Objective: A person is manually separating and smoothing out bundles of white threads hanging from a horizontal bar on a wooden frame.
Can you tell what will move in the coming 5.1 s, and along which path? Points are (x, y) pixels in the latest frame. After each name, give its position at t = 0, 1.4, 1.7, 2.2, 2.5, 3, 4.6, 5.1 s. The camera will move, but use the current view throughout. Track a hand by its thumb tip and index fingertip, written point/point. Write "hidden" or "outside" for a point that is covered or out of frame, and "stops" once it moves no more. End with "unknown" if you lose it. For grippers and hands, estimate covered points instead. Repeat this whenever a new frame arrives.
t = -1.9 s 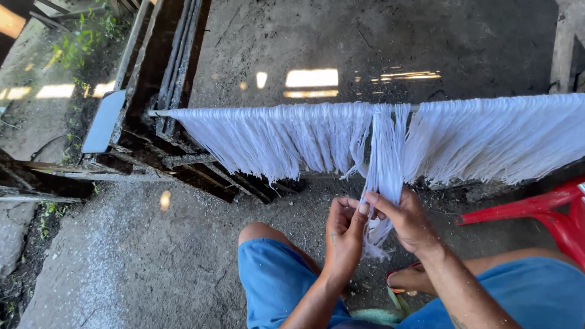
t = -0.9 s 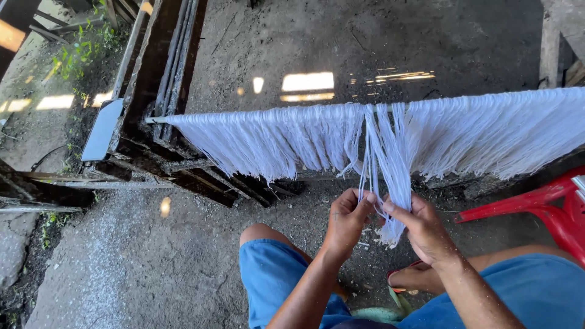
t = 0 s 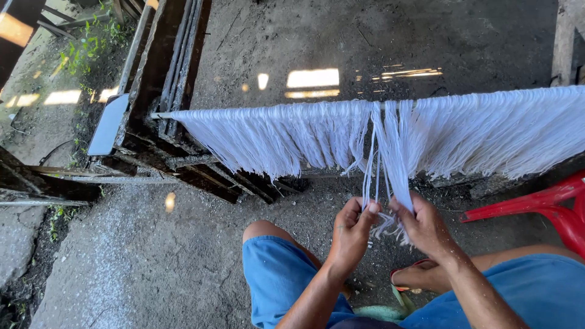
bundle of white threads: (388, 151) (361, 135) (359, 130) (367, 142) (376, 140) (379, 137) (368, 138) (368, 139)
right hand: (395, 201)/(395, 207) (411, 208)/(406, 200) (363, 116)/(367, 111) (374, 116)/(373, 118) (384, 114)/(385, 113) (386, 120)/(389, 115) (383, 163)/(380, 170) (382, 151)/(384, 163)

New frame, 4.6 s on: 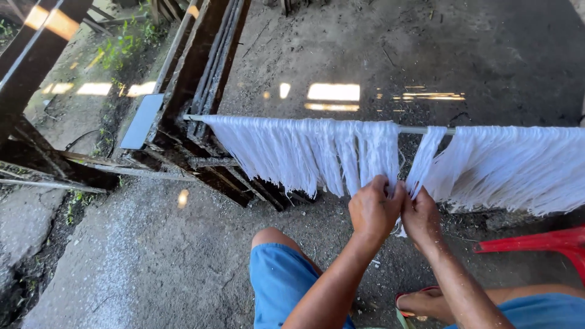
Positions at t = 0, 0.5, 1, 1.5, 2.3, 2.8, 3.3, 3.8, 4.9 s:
bundle of white threads: (388, 157) (389, 159) (385, 156) (402, 166) (426, 173) (413, 165) (411, 168) stops
left hand: (401, 185)/(388, 190) (390, 187)/(385, 190) (383, 191)/(375, 191) (398, 197)/(394, 224) (423, 203)/(418, 202) (402, 206)/(408, 201) (412, 210)/(408, 205) (418, 215)/(413, 214) (416, 211)/(409, 213)
right hand: (403, 184)/(399, 191) (402, 173)/(404, 184) (404, 164)/(393, 167) (404, 184)/(407, 173) (399, 232)/(400, 244) (428, 230)/(430, 236) (433, 228)/(435, 232) (425, 203)/(422, 208) (418, 205)/(413, 206)

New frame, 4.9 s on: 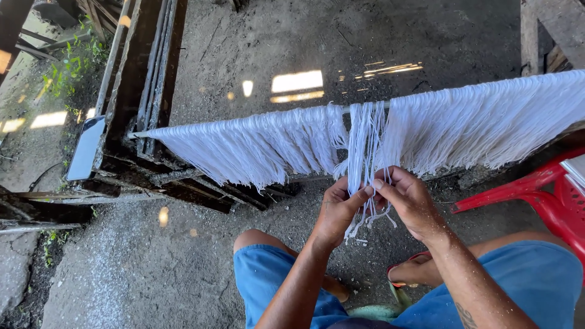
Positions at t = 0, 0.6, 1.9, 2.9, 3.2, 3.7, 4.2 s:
left hand: (373, 187)/(369, 190) (374, 193)/(369, 197) (347, 186)/(353, 193) (355, 188)/(351, 189) (362, 185)/(369, 198) (357, 200)/(358, 204) (363, 213)/(369, 228)
right hand: (374, 180)/(371, 182) (399, 170)/(388, 161) (381, 173)/(373, 182) (378, 173)/(371, 189) (378, 156)/(380, 175) (369, 196)/(367, 193) (384, 176)/(390, 180)

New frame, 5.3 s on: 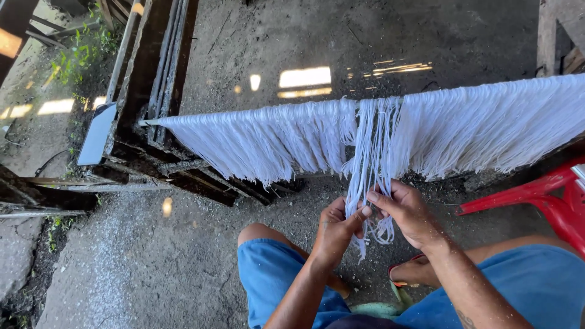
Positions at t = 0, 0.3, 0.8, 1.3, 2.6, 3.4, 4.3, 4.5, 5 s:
left hand: (371, 209)/(366, 211) (366, 212)/(364, 209) (370, 202)/(367, 206) (361, 207)/(361, 212) (365, 190)/(367, 192) (363, 195)/(365, 206) (359, 209)/(356, 215) (362, 208)/(361, 211) (357, 209)/(354, 225)
right hand: (370, 194)/(369, 195) (378, 192)/(373, 191) (372, 195)/(374, 198) (398, 172)/(389, 168) (387, 187)/(383, 189) (378, 181)/(372, 180) (386, 183)/(378, 167) (364, 195)/(364, 197) (396, 177)/(407, 182)

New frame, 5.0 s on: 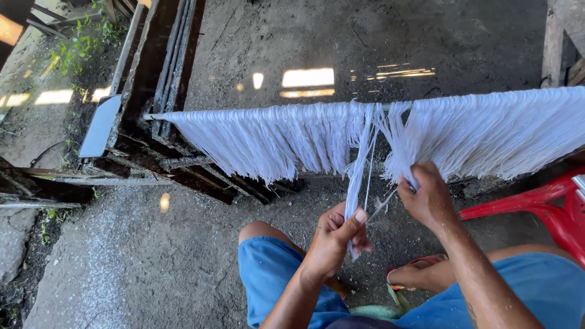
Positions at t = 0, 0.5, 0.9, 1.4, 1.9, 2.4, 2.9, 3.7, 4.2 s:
bundle of white threads: (379, 146) (380, 148) (388, 150) (382, 149) (392, 148) (374, 149) (383, 151) (384, 152) (388, 147)
left hand: (363, 212)/(360, 228) (363, 191)/(363, 196) (340, 192)/(348, 193) (371, 188)/(369, 187) (348, 200)/(354, 215) (362, 231)/(356, 242) (343, 187)/(344, 188) (365, 197)/(362, 201) (356, 205)/(355, 213)
right hand: (399, 181)/(410, 186) (370, 181)/(368, 180) (401, 172)/(402, 177) (375, 187)/(375, 181) (407, 171)/(409, 169) (365, 187)/(364, 187) (386, 181)/(379, 177) (370, 188)/(370, 192) (384, 180)/(386, 183)

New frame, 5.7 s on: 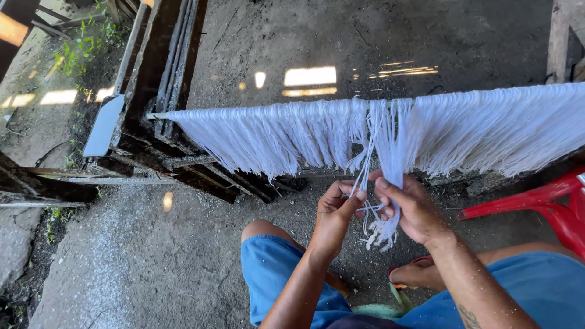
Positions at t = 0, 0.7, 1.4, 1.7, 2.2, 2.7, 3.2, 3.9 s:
bundle of white threads: (388, 151) (390, 146) (358, 135) (367, 135) (373, 152) (368, 141) (361, 142) (352, 140)
left hand: (362, 192)/(360, 195) (353, 238)/(358, 250) (346, 127)/(350, 114) (340, 109)/(343, 100) (343, 123)/(339, 106) (385, 173)/(352, 161) (362, 175)/(352, 178) (353, 185)/(339, 177)
right hand: (376, 179)/(377, 185) (396, 187)/(395, 200) (379, 171)/(375, 155) (376, 113)/(376, 108) (405, 120)/(400, 133) (368, 159)/(379, 173) (392, 145)/(394, 168) (383, 166)/(373, 183)

